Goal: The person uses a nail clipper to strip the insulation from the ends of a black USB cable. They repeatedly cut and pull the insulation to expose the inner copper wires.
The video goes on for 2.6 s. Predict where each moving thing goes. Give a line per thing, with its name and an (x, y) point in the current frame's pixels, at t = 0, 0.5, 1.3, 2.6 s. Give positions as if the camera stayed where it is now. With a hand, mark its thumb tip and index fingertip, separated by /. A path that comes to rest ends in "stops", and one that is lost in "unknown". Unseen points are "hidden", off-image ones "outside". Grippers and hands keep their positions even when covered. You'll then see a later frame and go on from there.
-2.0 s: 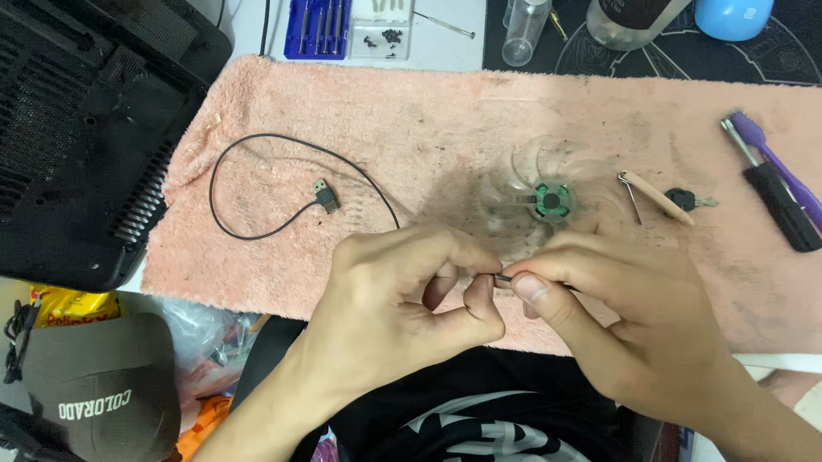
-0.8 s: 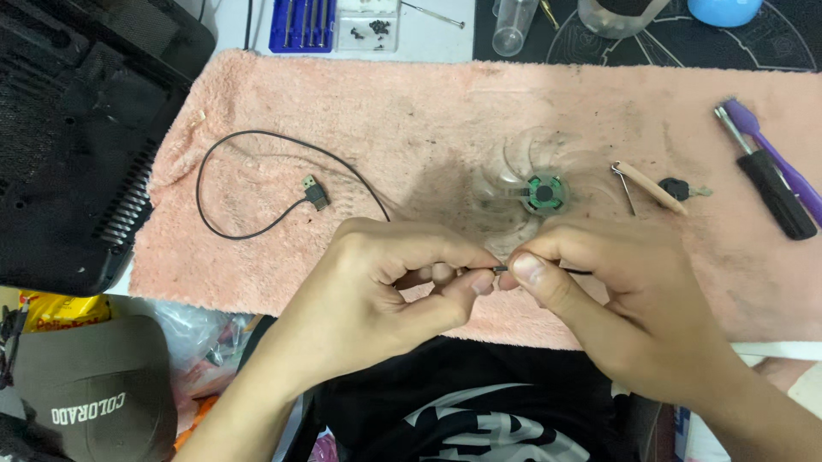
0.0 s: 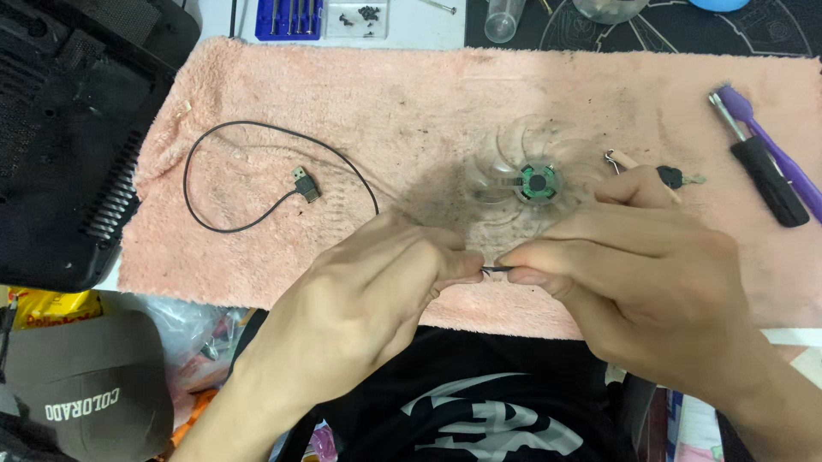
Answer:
black USB cable: (315, 140) (327, 135) (350, 142) (321, 126)
nail clipper with attached key: (636, 168) (636, 168) (666, 164) (600, 221)
left hand: (439, 273)/(466, 269) (446, 292)/(481, 266) (490, 230)/(504, 230) (469, 203)/(435, 217)
right hand: (531, 250)/(512, 266) (531, 258)/(525, 256) (674, 183)/(661, 149) (581, 257)/(591, 182)

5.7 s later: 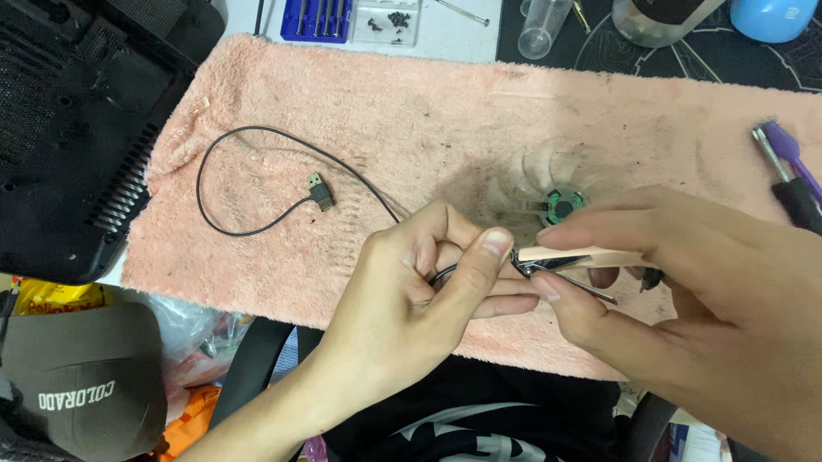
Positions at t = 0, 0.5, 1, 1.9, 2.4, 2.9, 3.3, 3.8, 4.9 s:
black USB cable: (327, 155) (324, 155) (324, 153) (355, 152) (353, 151) (355, 157) (351, 156) (371, 151) (361, 145)
nail clipper with attached key: hidden hidden (547, 265) (750, 193) stops
left hand: (501, 242)/(498, 268) (502, 250)/(497, 274) (503, 248)/(496, 271) (523, 243)/(538, 235) (543, 261)/(554, 239) (544, 271)/(551, 258) (543, 269)/(549, 249) (543, 284)/(546, 285) (526, 236)/(514, 235)

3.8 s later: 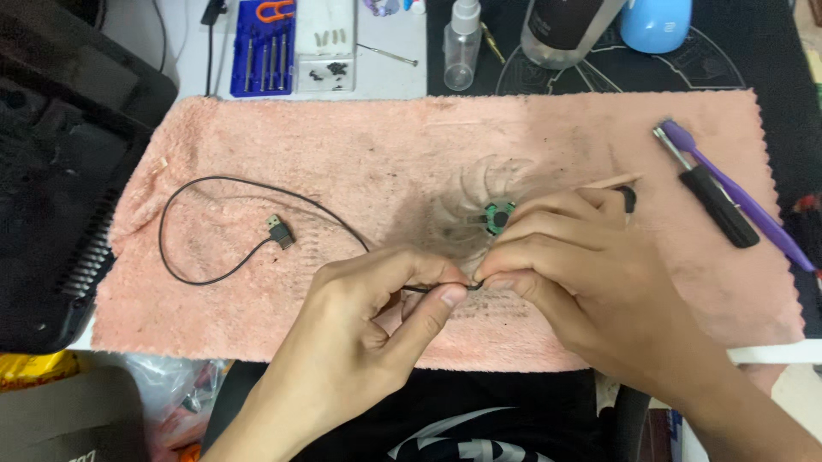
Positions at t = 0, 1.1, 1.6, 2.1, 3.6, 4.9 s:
black USB cable: (295, 195) (287, 191) (276, 196) (293, 198) (299, 197) (293, 202)
nail clipper with attached key: (606, 186) (633, 193) (482, 276) (498, 268) (511, 277) (505, 278)
left hand: (461, 291)/(465, 292) (445, 251)/(436, 251) (440, 257)/(435, 249) (456, 268)/(452, 256) (461, 275)/(463, 265) (461, 274)/(461, 273)
right hand: (494, 269)/(485, 275) (653, 198)/(632, 181) (494, 293)/(471, 255) (505, 288)/(496, 256) (515, 293)/(503, 258) (516, 292)/(505, 265)

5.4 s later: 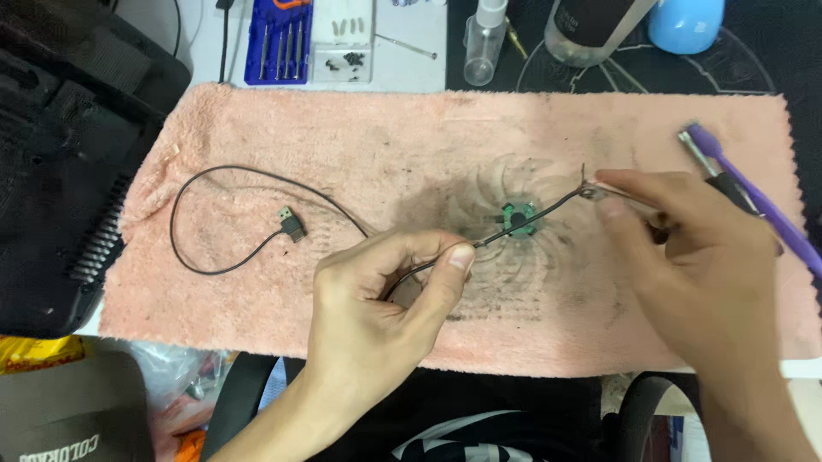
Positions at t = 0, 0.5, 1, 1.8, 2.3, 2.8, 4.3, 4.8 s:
black USB cable: (302, 185) (315, 187) (313, 187) (313, 192) (316, 194) (319, 194) (306, 192) (286, 181)
nail clipper with attached key: (616, 196) (645, 222) stops
left hand: (462, 253)/(466, 257) (497, 294)/(496, 284) (486, 299)/(485, 309) (487, 278)/(491, 273) (496, 294)/(513, 279) (480, 299)/(516, 277) (460, 250)/(467, 249) (464, 291)/(461, 289)
right hand: (610, 205)/(605, 176) (536, 258)/(530, 269) (545, 283)/(529, 289) (529, 271)/(540, 259) (531, 277)/(521, 257) (554, 262)/(539, 267) outside (517, 270)/(507, 282)

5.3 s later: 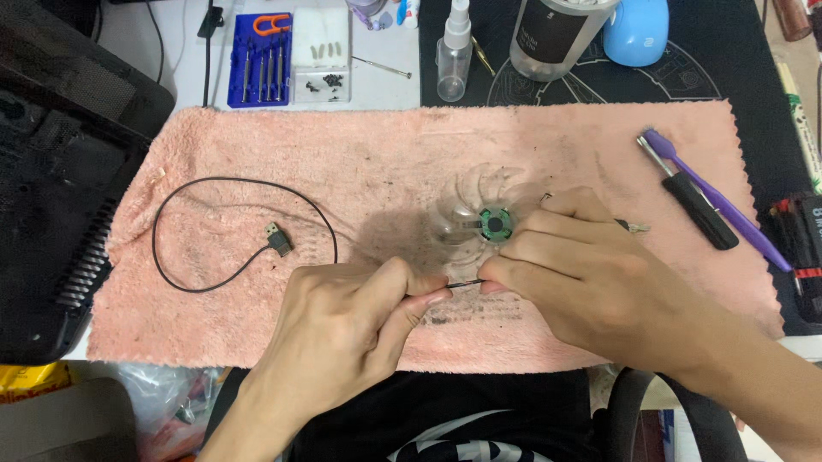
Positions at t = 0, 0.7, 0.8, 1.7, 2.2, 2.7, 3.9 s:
black USB cable: (283, 187) (289, 189) (290, 190) (292, 201) stops
left hand: (430, 298)/(423, 295) (440, 302)/(432, 298) (443, 298)/(433, 296) (462, 301)/(469, 290) (456, 287)/(459, 273) (456, 292)/(467, 290) (454, 305)/(460, 297)
right hand: (502, 266)/(494, 276) (502, 270)/(501, 282) (498, 270)/(501, 280) (484, 270)/(474, 265) (489, 247)/(503, 243) (485, 273)/(472, 267) (583, 208)/(567, 208)

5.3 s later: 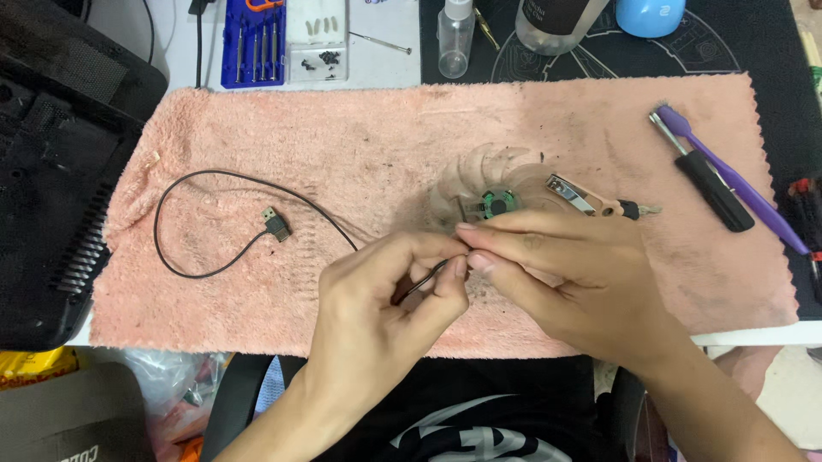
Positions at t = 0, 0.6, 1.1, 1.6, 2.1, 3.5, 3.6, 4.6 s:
black USB cable: (289, 191) (290, 189) (293, 192) (290, 193) (296, 190) (300, 193) (297, 193) (318, 195)
left hand: (463, 268)/(461, 258) (468, 275)/(462, 268) (469, 271)/(463, 263) (474, 271)/(474, 253) (465, 280)/(476, 273) (476, 265)/(481, 268) (473, 266)/(479, 268) (413, 279)/(383, 319)
right hand: (475, 252)/(467, 231) (479, 245)/(476, 237) (487, 239)/(491, 231) (487, 244)/(480, 235) (481, 258)/(479, 259) (489, 265)/(475, 249) (485, 263)/(476, 259) (551, 249)/(519, 234)

